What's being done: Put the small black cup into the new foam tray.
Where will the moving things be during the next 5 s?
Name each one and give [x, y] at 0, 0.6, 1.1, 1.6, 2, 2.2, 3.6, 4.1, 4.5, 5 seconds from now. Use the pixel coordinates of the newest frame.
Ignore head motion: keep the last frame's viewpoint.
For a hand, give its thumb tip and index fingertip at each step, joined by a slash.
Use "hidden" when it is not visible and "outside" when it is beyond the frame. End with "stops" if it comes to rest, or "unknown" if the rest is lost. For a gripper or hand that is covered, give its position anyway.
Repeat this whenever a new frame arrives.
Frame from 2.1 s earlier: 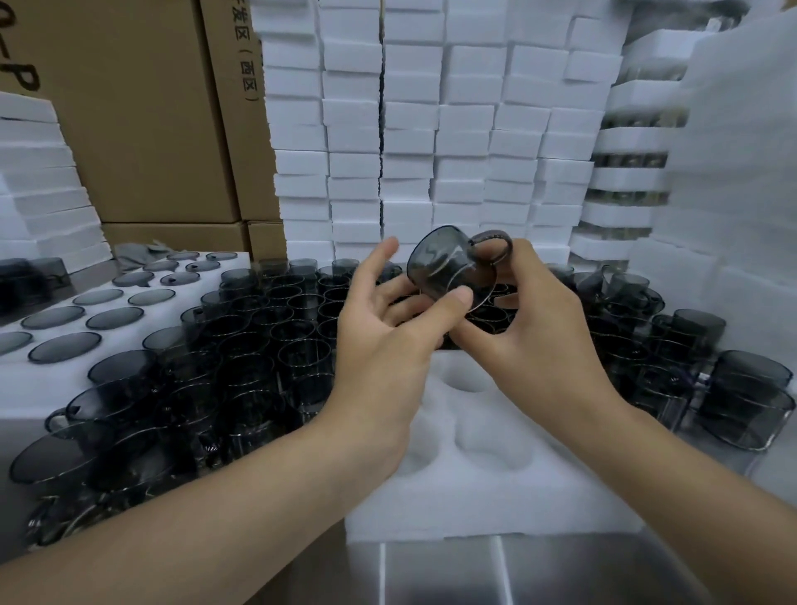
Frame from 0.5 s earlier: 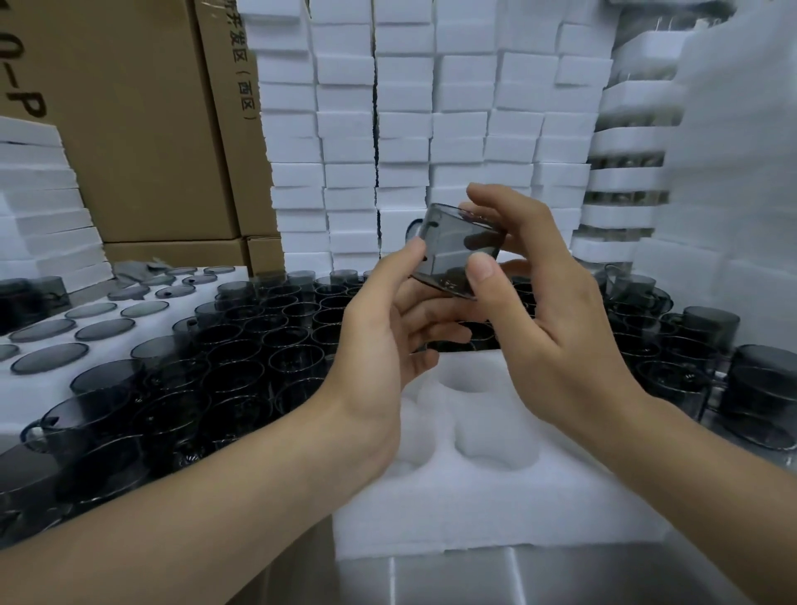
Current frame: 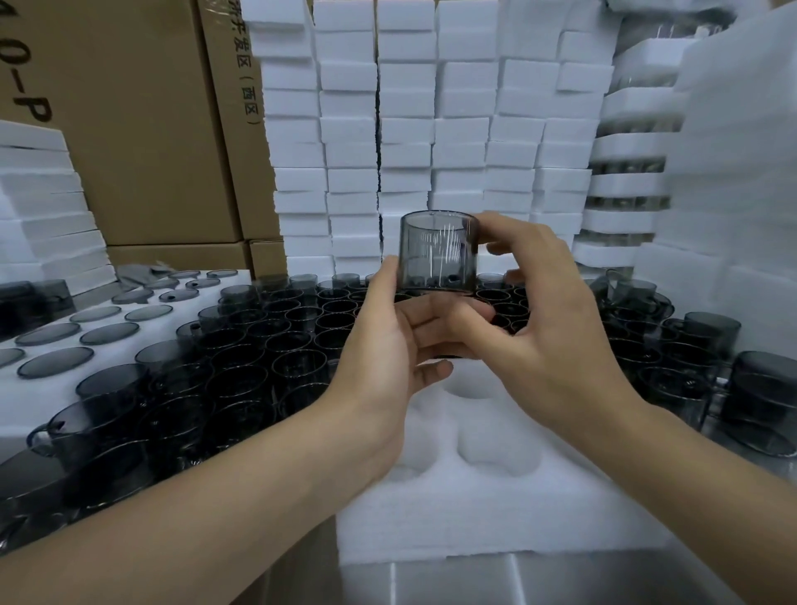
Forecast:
small smoky black glass cup: [438, 253] [440, 259] [453, 276] [434, 291] [461, 286] [458, 292] [591, 421] [588, 428] [590, 450] [595, 462]
left hand: [399, 264]/[486, 315] [403, 246]/[464, 275] [404, 239]/[474, 285] [373, 264]/[469, 305] [399, 264]/[444, 283] [420, 265]/[451, 286] [479, 339]/[490, 316] [475, 340]/[489, 317] [435, 300]/[457, 298] [434, 294]/[455, 298]
right hand: [443, 301]/[472, 226] [447, 307]/[470, 233] [443, 314]/[462, 239] [443, 334]/[451, 261] [447, 319]/[455, 260] [434, 333]/[450, 275] [573, 450]/[539, 402] [473, 363]/[531, 382] [438, 385]/[443, 375] [432, 370]/[421, 347]

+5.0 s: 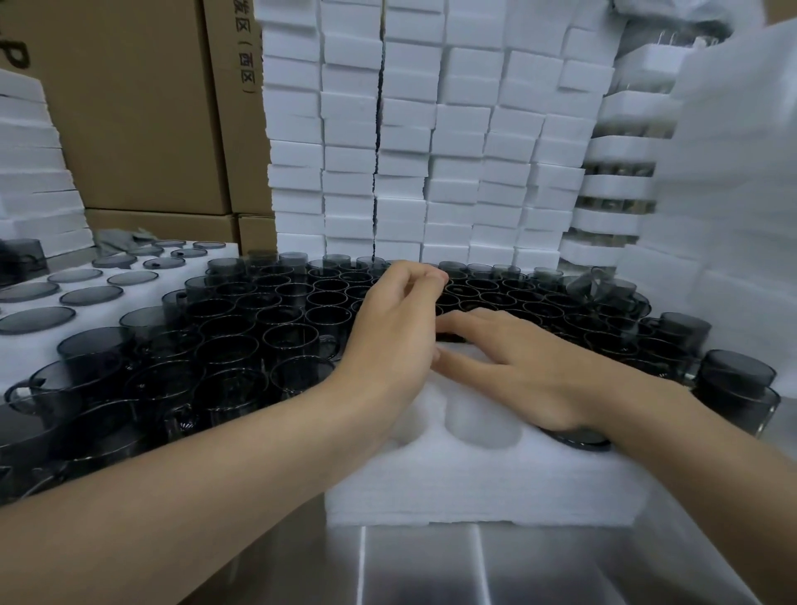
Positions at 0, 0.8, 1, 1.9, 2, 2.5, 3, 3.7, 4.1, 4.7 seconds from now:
small smoky black glass cup: [577, 437] [568, 422] stops
small smoky black glass cup: hidden hidden [569, 335] [561, 264] [524, 252] [442, 254] [442, 256] [465, 251] [489, 259] [471, 248]
left hand: [431, 274]/[451, 280] [436, 281]/[469, 286] [435, 282]/[469, 288] [452, 294]/[462, 280] [459, 310]/[461, 265] [443, 295]/[439, 251] [442, 288]/[424, 230] [455, 266]/[426, 236] [463, 270]/[454, 249] [444, 267]/[449, 255]
right hand: [426, 346]/[413, 327] [521, 330]/[549, 339] [519, 336]/[545, 323] [532, 247]/[557, 221] [503, 246]/[526, 206] [449, 280]/[455, 220] [455, 294]/[455, 215] [496, 238]/[472, 257] [519, 235]/[467, 270] [463, 268]/[483, 224]

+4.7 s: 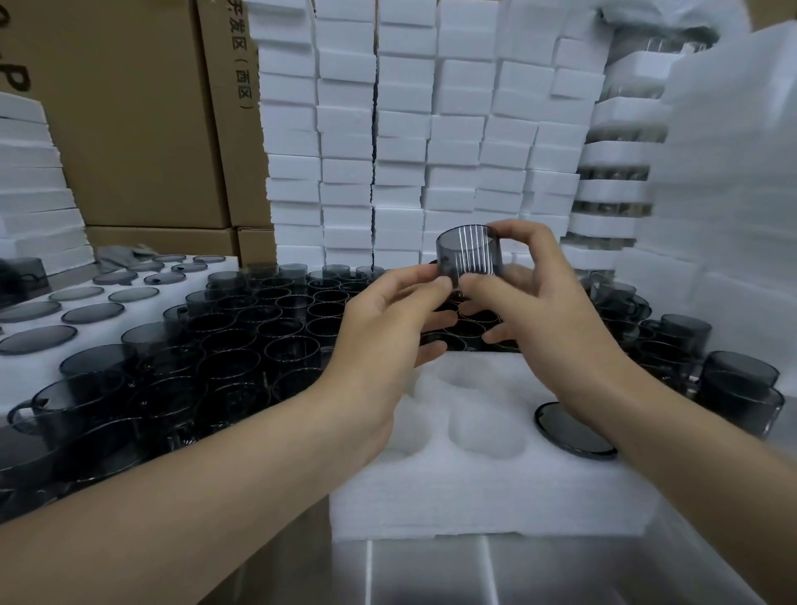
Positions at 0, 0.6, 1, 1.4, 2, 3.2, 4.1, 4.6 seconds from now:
small smoky black glass cup: [470, 257] [452, 255] [449, 259] [446, 261] [463, 272] [482, 399] [477, 440] [485, 431]
left hand: [444, 276]/[448, 264] [409, 255]/[447, 267] [409, 256]/[447, 271] [416, 251]/[445, 270] [405, 260]/[435, 272] [393, 261]/[422, 271] [394, 257]/[425, 268] [420, 284]/[456, 294]
right hand: [463, 277]/[481, 233] [449, 293]/[473, 230] [447, 305]/[460, 227] [451, 303]/[460, 223] [453, 304]/[469, 243] [498, 387]/[436, 384] [395, 378]/[372, 350] [522, 326]/[500, 337]

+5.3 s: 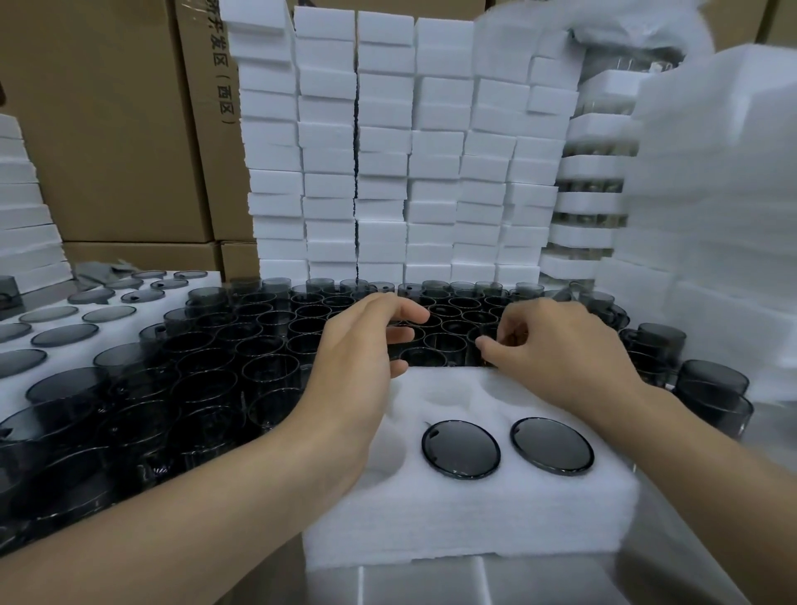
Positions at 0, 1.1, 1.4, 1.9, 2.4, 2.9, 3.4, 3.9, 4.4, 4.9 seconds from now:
small smoky black glass cup: [493, 346] [430, 271] [418, 283] [442, 287] [442, 300] [426, 271] [422, 271] [410, 279] [433, 301] [392, 361]
left hand: [398, 306]/[434, 319] [406, 284]/[433, 302] [378, 258]/[427, 316] [402, 286]/[380, 367] [404, 282]/[419, 348] [387, 275]/[436, 316] [387, 269]/[434, 305] [381, 270]/[427, 286] [406, 276]/[431, 296] [318, 246]/[383, 274]
right hand: [479, 336]/[506, 349] [450, 315]/[449, 235] [429, 327]/[444, 230] [469, 249]/[450, 328] [474, 254]/[469, 316] [423, 310]/[447, 231] [430, 314]/[449, 234] [422, 319]/[435, 244] [443, 281]/[423, 268] [369, 363]/[393, 320]

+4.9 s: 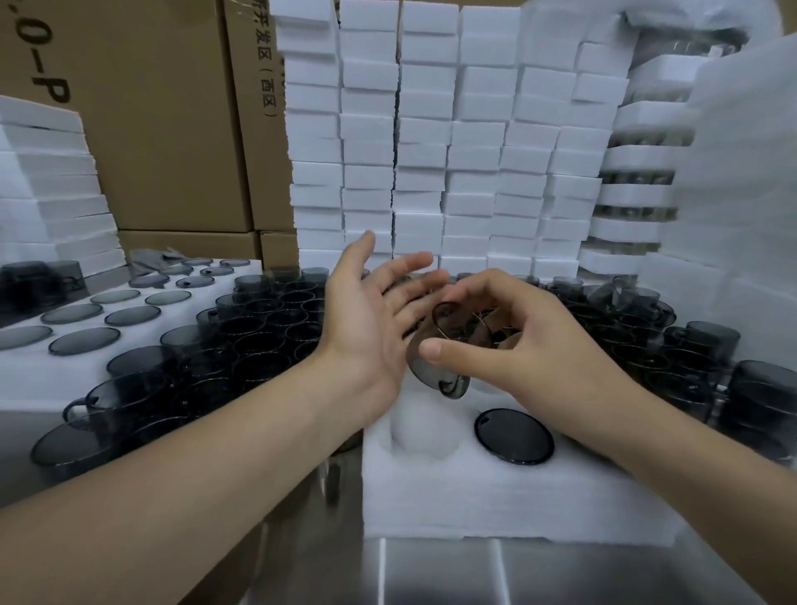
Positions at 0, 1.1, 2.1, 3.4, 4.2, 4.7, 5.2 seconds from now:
small smoky black glass cup: [446, 348] [428, 378] [440, 393] hidden [446, 384] stops
small smoky black glass cup: hidden hidden hidden [557, 344] [448, 273] stops
left hand: [373, 236]/[432, 264] [430, 293]/[448, 288] [474, 280]/[485, 292] [524, 385]/[514, 351] [445, 331]/[441, 238] [458, 304]/[444, 238] [463, 310]/[454, 240]
right hand: [425, 349]/[446, 309] [430, 365]/[410, 328] [428, 375]/[413, 373] [539, 338]/[543, 368] [470, 326]/[442, 313] [476, 304]/[473, 251] [473, 308]/[476, 245]

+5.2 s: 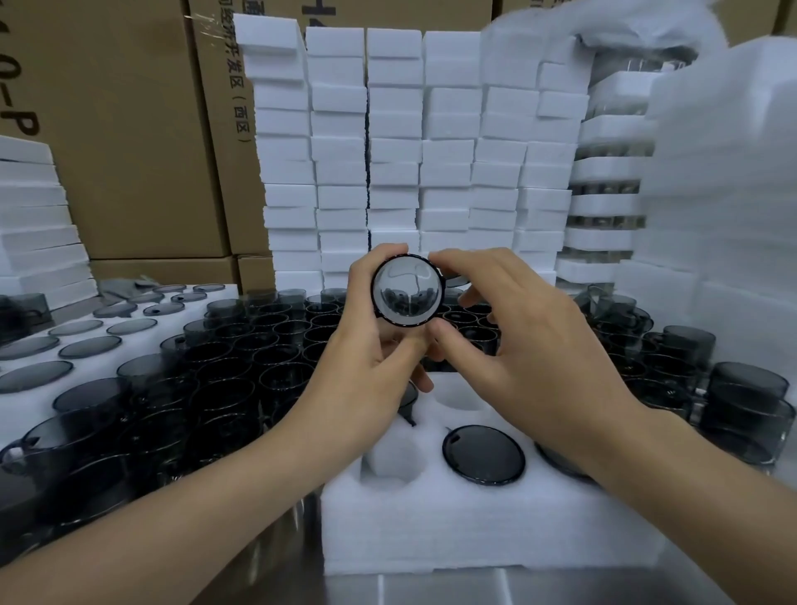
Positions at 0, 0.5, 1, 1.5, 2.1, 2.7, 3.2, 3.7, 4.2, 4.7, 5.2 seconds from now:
small smoky black glass cup: [407, 291] [412, 294] [414, 295] [421, 288] [432, 293] [426, 302] [412, 308] [439, 289] [437, 300] [422, 297] [424, 321]
left hand: [428, 325]/[413, 252] [420, 328]/[411, 248] [420, 332]/[411, 246] [422, 371]/[464, 275] [441, 335]/[425, 255] [436, 304]/[406, 253] [432, 336]/[408, 269] [421, 336]/[404, 250] [438, 338]/[420, 275] [459, 335]/[406, 255] [432, 355]/[433, 285]
right hand: [436, 321]/[437, 257] [435, 326]/[435, 265] [427, 331]/[434, 259] [424, 320]/[431, 258] [446, 336]/[440, 245] [430, 340]/[427, 259] [434, 355]/[414, 264] [444, 288]/[439, 306] [463, 278]/[436, 346] [459, 283]/[439, 271] [453, 292]/[442, 279]

